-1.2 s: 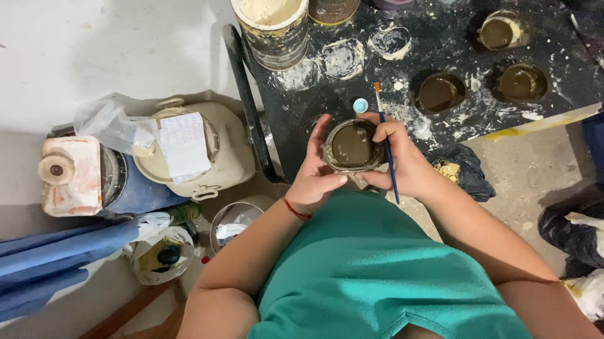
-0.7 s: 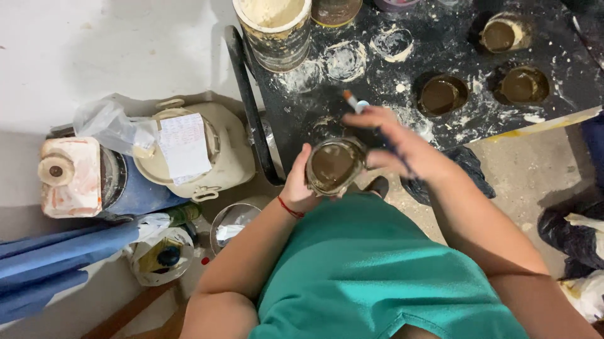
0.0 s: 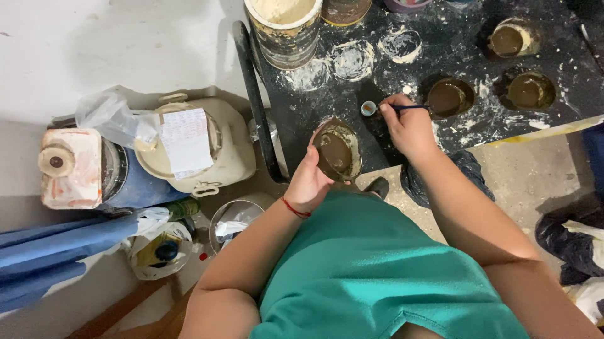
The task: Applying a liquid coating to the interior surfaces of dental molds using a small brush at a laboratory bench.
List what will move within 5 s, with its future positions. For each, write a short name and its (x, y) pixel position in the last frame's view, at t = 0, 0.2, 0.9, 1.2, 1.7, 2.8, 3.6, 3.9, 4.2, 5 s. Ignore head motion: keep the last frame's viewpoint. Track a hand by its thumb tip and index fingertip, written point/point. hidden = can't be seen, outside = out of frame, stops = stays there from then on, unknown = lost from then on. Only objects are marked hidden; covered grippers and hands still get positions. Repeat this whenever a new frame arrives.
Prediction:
brown dental mold: (337, 151) (338, 151) (340, 152) (340, 151) (339, 147) (329, 141) (339, 143) (337, 147) (335, 150) (341, 152)
small blue-handled brush: (400, 107) (401, 108) (385, 143) (385, 145) (393, 153) (398, 106) (390, 152) (391, 149) (391, 144) (386, 149)
left hand: (309, 150)/(333, 130) (311, 148)/(327, 122) (331, 154)/(333, 114) (336, 162)/(331, 116) (341, 166)/(328, 117) (339, 172)/(311, 114) (351, 175)/(326, 116) (352, 174)/(328, 119) (351, 168)/(330, 128) (344, 162)/(337, 143)
right hand: (385, 108)/(383, 106) (385, 108)/(384, 106) (358, 143)/(362, 149) (361, 150)/(366, 159) (366, 154)/(371, 162) (383, 104)/(382, 103) (363, 150)/(370, 156) (366, 148)/(372, 152) (366, 143)/(369, 148) (365, 151)/(367, 155)

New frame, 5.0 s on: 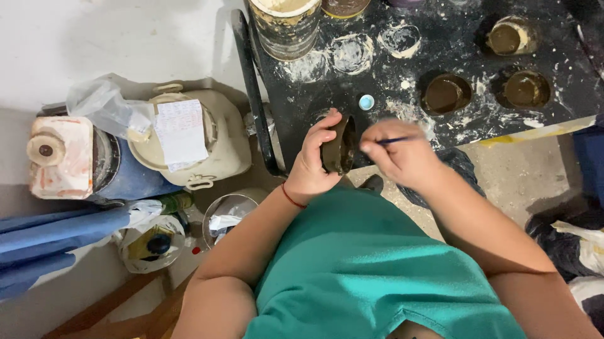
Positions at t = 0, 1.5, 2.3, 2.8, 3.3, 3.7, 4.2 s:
brown dental mold: (340, 144) (388, 158) (441, 47) (437, 37) (437, 37) (437, 37) hidden
small blue-handled brush: (385, 142) (411, 151) (457, 46) (511, 16) (490, 104) (437, 158) outside
small light blue cap: (366, 102) (366, 102) (366, 102) (366, 102) (360, 104) (321, 229) outside
left hand: (343, 155)/(337, 134) (362, 145)/(376, 122) (403, 150)/(401, 129) (401, 160)/(393, 140) (366, 113)/(354, 99) (329, 233)/(317, 222) outside
right hand: (365, 144)/(366, 147) (385, 198)/(403, 144) (421, 75)/(459, 35) (469, 55)/(492, 23) (465, 94)/(447, 99) (408, 155)/(391, 148) outside

